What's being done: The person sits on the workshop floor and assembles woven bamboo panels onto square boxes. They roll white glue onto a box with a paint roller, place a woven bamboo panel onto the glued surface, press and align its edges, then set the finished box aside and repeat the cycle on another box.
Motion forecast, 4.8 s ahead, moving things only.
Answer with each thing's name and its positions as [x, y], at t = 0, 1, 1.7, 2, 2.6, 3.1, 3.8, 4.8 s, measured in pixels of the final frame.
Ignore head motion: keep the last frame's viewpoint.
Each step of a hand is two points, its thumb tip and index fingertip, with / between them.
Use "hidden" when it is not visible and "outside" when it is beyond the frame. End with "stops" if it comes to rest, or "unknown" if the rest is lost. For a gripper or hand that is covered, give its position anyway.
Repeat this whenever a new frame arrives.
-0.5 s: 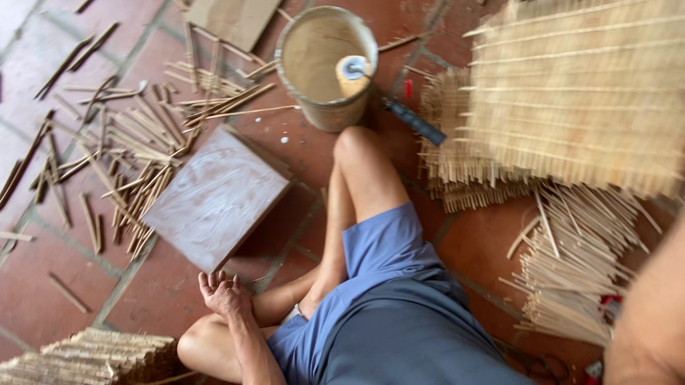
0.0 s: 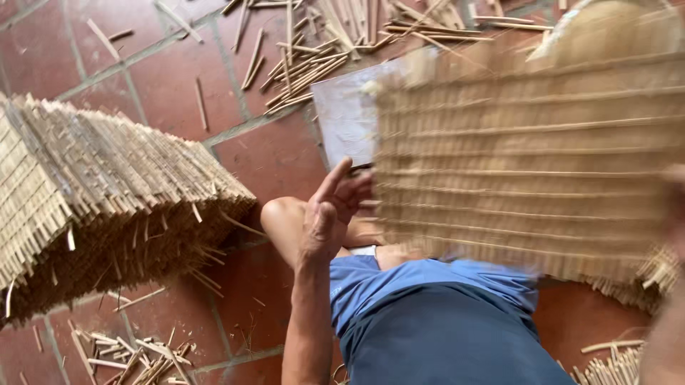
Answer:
woven bamboo panel: [527, 160] [385, 108] [383, 112] stops
left hand: [334, 204]/[342, 175] [319, 141]/[315, 135] [316, 148]/[308, 139] [315, 148]/[308, 139] [314, 148]/[307, 140] [315, 148]/[307, 139] [318, 147]/[310, 139] [325, 146]/[313, 136]
right hand: [591, 164]/[606, 144] [456, 116]/[456, 105] [453, 144]/[452, 136] [464, 149]/[457, 137] [466, 162]/[459, 147] [461, 159]/[457, 143] [458, 164]/[455, 145] [446, 148]/[454, 154]

